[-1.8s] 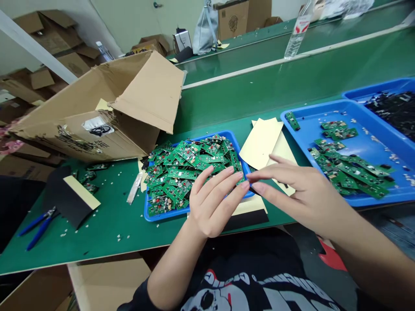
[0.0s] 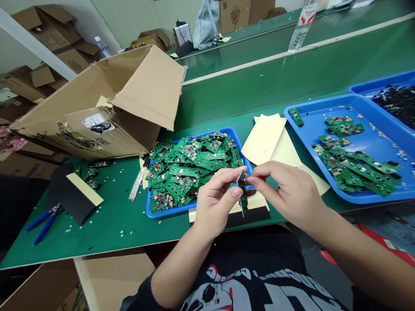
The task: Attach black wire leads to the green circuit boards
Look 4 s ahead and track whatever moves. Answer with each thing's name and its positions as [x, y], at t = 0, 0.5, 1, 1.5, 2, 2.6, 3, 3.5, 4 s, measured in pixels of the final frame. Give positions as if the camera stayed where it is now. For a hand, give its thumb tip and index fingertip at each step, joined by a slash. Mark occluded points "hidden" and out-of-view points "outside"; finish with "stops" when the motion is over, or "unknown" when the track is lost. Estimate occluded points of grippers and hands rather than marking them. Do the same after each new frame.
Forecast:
green circuit board: [243, 194] [232, 190] [234, 193] [238, 188] [241, 184] [248, 192] [246, 183] [244, 179] [243, 174]
thin black strip: [248, 180] [258, 177] [259, 176] [252, 178] [278, 200] [256, 190] [254, 184] [248, 194] [252, 186]
left hand: [240, 190]/[244, 170] [233, 174]/[244, 171] [236, 179]/[248, 178] [253, 187]/[258, 187] [250, 197]/[247, 174] [248, 194]/[249, 188] [236, 185]/[242, 174] [241, 177]/[245, 162] [242, 187]/[244, 158]
right hand: [249, 178]/[251, 185] [260, 176]/[257, 185] [263, 175]/[259, 182] [261, 179]/[242, 185] [322, 159]/[292, 147] [261, 192]/[259, 200] [260, 185]/[260, 193] [254, 195]/[252, 204] [258, 191]/[254, 196]

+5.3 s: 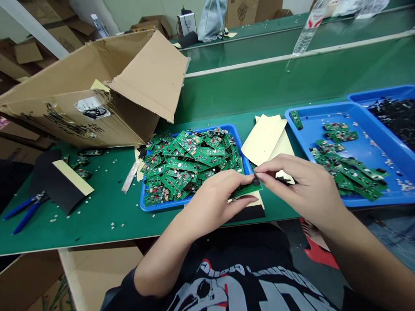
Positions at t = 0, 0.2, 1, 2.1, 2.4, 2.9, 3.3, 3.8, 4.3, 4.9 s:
green circuit board: [246, 187] [250, 182] [241, 178] [248, 169] [247, 166] [274, 158] [262, 168] [257, 168] [274, 164] [299, 175]
thin black strip: [267, 176] [265, 177] [266, 182] [266, 188] [278, 184] [269, 180] [275, 181] [290, 165] [303, 151] [318, 173]
left hand: [259, 201]/[258, 185] [243, 186]/[256, 178] [242, 180]/[251, 181] [245, 186]/[253, 190] [244, 185]/[257, 190] [264, 186]/[264, 158] [253, 178]/[268, 161] [259, 171]/[269, 166] [262, 172]/[262, 164] [281, 169]/[287, 160]
right hand: [263, 174]/[257, 179] [265, 176]/[262, 182] [264, 182]/[262, 191] [274, 185]/[274, 197] [274, 181]/[271, 192] [268, 180]/[261, 184] [265, 178]/[260, 184] [268, 170]/[268, 181] [296, 157]/[296, 147] [303, 181]/[313, 168]

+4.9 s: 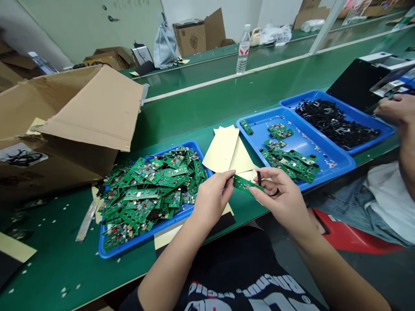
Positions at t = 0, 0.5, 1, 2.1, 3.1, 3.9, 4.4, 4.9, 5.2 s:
green circuit board: [246, 183] [294, 162] hidden hidden hidden hidden hidden hidden hidden
green circuit board: hidden hidden [198, 170] [205, 207] [206, 212] [207, 220] [209, 222] [206, 221] [205, 220]
thin black strip: [259, 178] [307, 157] hidden hidden [213, 195] [206, 201] stops
left hand: [232, 181]/[236, 171] [226, 211]/[228, 202] [203, 175]/[200, 172] [203, 216]/[207, 192] [214, 222]/[204, 218] [203, 207]/[209, 198] [204, 206]/[211, 197] [202, 205]/[206, 203] [202, 208]/[206, 206]
right hand: [250, 188]/[256, 174] [290, 158]/[303, 157] unknown

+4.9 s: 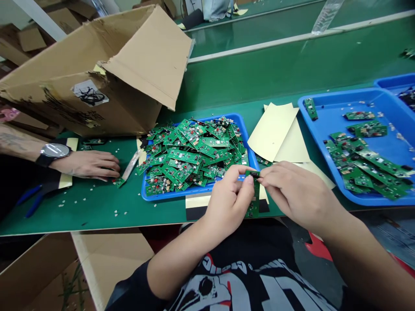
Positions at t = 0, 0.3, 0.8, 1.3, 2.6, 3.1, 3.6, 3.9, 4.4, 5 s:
green circuit board: [254, 195] [253, 194] [255, 186] [261, 189] [250, 183] [253, 186] [253, 187] [255, 188] [255, 188] [251, 185]
thin black strip: [255, 175] [259, 175] [280, 181] [281, 197] [279, 202] [261, 189] [259, 186] [260, 188] [258, 185] [271, 174]
left hand: [253, 177]/[256, 178] [253, 181]/[256, 181] [250, 190]/[256, 187] [254, 192]/[272, 184] [258, 191]/[260, 175] [246, 183]/[252, 177] [242, 185]/[251, 179] [243, 186]/[252, 180] [259, 196]/[264, 171] [247, 180]/[267, 165]
right hand: [264, 184]/[260, 189] [270, 179]/[268, 182] [304, 169]/[315, 121] [282, 181]/[269, 198] [284, 207]/[267, 176] [266, 189]/[265, 198] [266, 190]/[265, 202] [269, 190]/[266, 201] [265, 185]/[261, 195] [262, 173]/[256, 177]

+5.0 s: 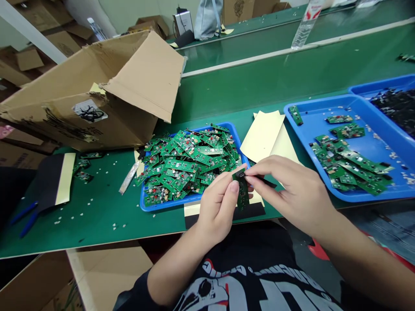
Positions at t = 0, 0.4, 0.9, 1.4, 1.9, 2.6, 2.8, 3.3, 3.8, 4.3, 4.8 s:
green circuit board: [242, 189] [238, 191] [246, 197] [246, 191] [233, 191] [242, 193] [242, 192] [239, 183] [242, 190] [246, 196] [250, 205]
thin black strip: [259, 179] [252, 176] [264, 186] [260, 198] [254, 193] [260, 196] [260, 192] [255, 189] [261, 189] [258, 192] [256, 203]
left hand: [238, 185]/[255, 170] [237, 183]/[251, 194] [245, 202]/[258, 203] [241, 194]/[245, 184] [233, 193]/[243, 195] [243, 203]/[249, 206] [243, 203]/[250, 201] [244, 195]/[249, 192] [240, 202]/[245, 204] [242, 208]/[248, 213] [241, 207]/[245, 213]
right hand: [252, 178]/[247, 182] [258, 178]/[250, 186] [266, 195]/[254, 153] [257, 191]/[260, 206] [258, 196]/[265, 211] [269, 194]/[272, 208] [270, 193]/[271, 207] [265, 199]/[267, 213] [271, 185]/[274, 197] [266, 188]/[266, 198] [260, 197]/[249, 202]

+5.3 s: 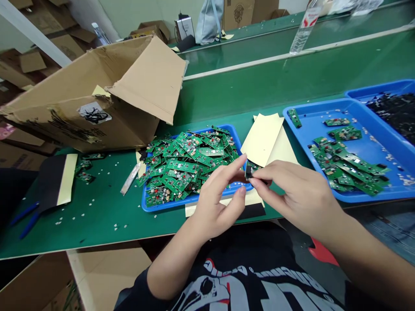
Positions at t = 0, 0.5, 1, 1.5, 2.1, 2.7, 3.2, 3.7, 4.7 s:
green circuit board: [250, 173] [247, 176] [244, 175] [254, 187] [360, 170] hidden hidden hidden hidden
thin black strip: [258, 178] [257, 181] [249, 174] hidden hidden hidden hidden hidden hidden
left hand: [246, 189]/[256, 163] [245, 184]/[251, 174] [244, 180]/[250, 171] [246, 178]/[252, 173] [314, 157]/[315, 153] [280, 160]/[283, 153] [280, 182]/[281, 176] [283, 184]/[281, 179] [199, 240]/[203, 244]
right hand: [256, 182]/[253, 190] [257, 181]/[259, 192] [256, 177]/[252, 173] [256, 175]/[255, 183] [369, 174]/[366, 171] [297, 184]/[290, 176] [286, 181]/[280, 173] [290, 177]/[289, 182] [210, 231]/[201, 218]

